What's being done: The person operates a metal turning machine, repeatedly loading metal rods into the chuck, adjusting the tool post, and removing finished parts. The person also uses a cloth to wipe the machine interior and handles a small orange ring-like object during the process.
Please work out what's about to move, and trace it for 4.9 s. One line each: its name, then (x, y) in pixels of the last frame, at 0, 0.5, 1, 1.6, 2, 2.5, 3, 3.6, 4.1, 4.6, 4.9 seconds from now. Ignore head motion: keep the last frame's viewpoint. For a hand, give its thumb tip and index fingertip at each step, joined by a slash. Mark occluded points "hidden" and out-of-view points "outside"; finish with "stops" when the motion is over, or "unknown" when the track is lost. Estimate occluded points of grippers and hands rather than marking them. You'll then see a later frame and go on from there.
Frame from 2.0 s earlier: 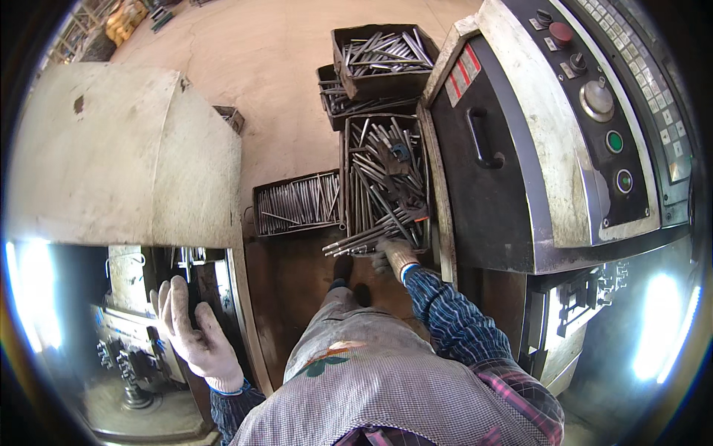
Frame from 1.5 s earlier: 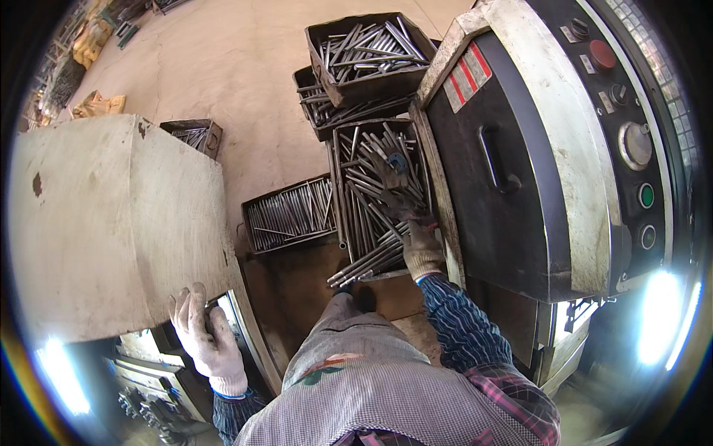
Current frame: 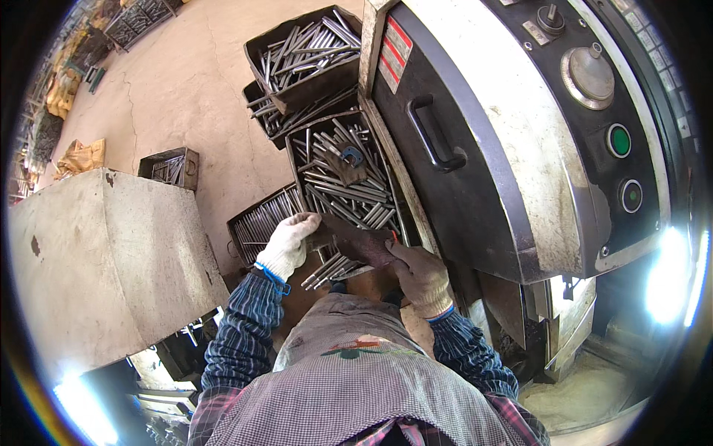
dark rag glove with orange cuff: (359, 242) (377, 192) (390, 177) stops
dark steel rod: hidden hidden hidden (429, 279) (549, 315) (588, 312) (571, 299) (557, 291) stops
left hand: (314, 217)/(320, 216) (333, 225)/(330, 210) (345, 211)/(338, 214) (421, 254)/(433, 255) (558, 299)/(580, 306) (593, 270)/(616, 256) (587, 265)/(606, 265) (584, 270)/(606, 271) stops
right hand: (400, 261)/(395, 244) (404, 210)/(408, 186) (427, 297)/(429, 280) (452, 321)/(460, 287) (527, 339)/(544, 316) (575, 334)/(569, 322) (562, 318)/(554, 314) (546, 310)/(538, 308) stops

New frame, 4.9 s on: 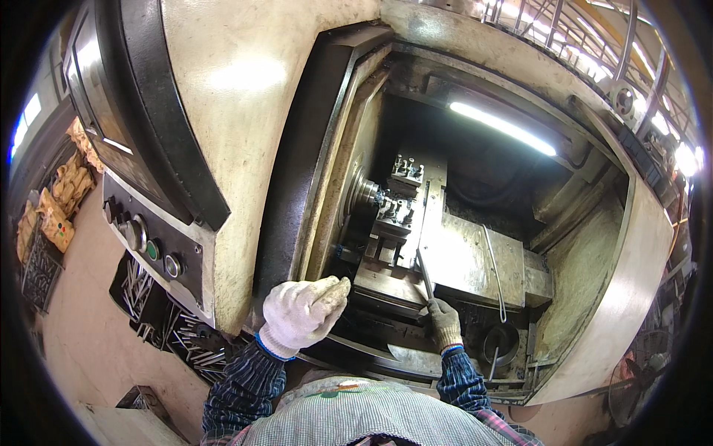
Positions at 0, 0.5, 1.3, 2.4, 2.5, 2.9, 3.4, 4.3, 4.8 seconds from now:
dark steel rod: (427, 278) (424, 279) (420, 288) (426, 285) (432, 286) (437, 290) (433, 296) (429, 295) (431, 288)
machined steel rod: (383, 200) (383, 200) (383, 200) hidden hidden hidden hidden hidden (464, 179)
left hand: (338, 299)/(347, 287) (337, 299)/(346, 286) (437, 289)/(437, 259) (419, 183)/(403, 195) (410, 188)/(390, 199) (398, 172)/(385, 174) (390, 167)/(376, 166) (366, 203)/(363, 194) (484, 190)/(483, 182)
right hand: (430, 302)/(423, 304) (429, 300)/(422, 303) (426, 298)/(419, 300) (433, 308)/(430, 308) (438, 308)/(434, 310) (444, 314)/(438, 318) (442, 320)/(435, 325) (440, 320)/(433, 323) (441, 309)/(439, 311)

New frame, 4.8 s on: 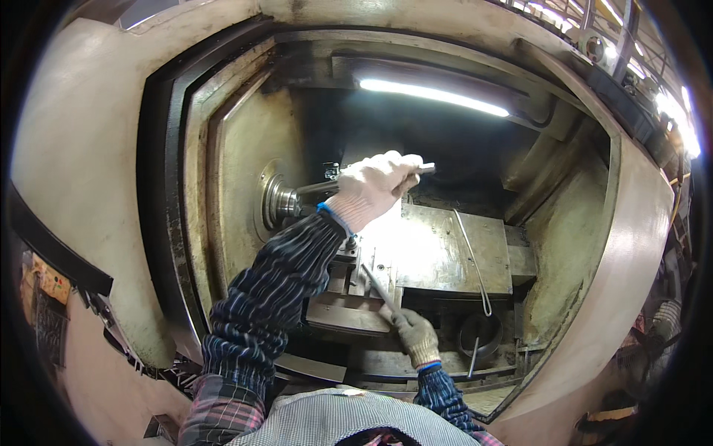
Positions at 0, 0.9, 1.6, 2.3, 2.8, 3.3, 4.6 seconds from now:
dark steel rod: (381, 291) (330, 206) (325, 205) (297, 196) (307, 205) stops
machined steel rod: (365, 178) (102, 333) (113, 314) (102, 327) (115, 362) (120, 345) (146, 308)
left hand: (412, 180)/(412, 169) (103, 327)/(85, 313) (110, 312)/(89, 297) (103, 312)/(92, 302) (107, 339)/(92, 324) (111, 329)/(96, 316) (128, 320)/(104, 301)
right hand: (396, 313)/(397, 314) (355, 206)/(363, 203) (354, 209)/(364, 206) (326, 208)/(320, 205) (325, 148)/(349, 152) (323, 135)/(318, 133) (342, 135)/(340, 132)

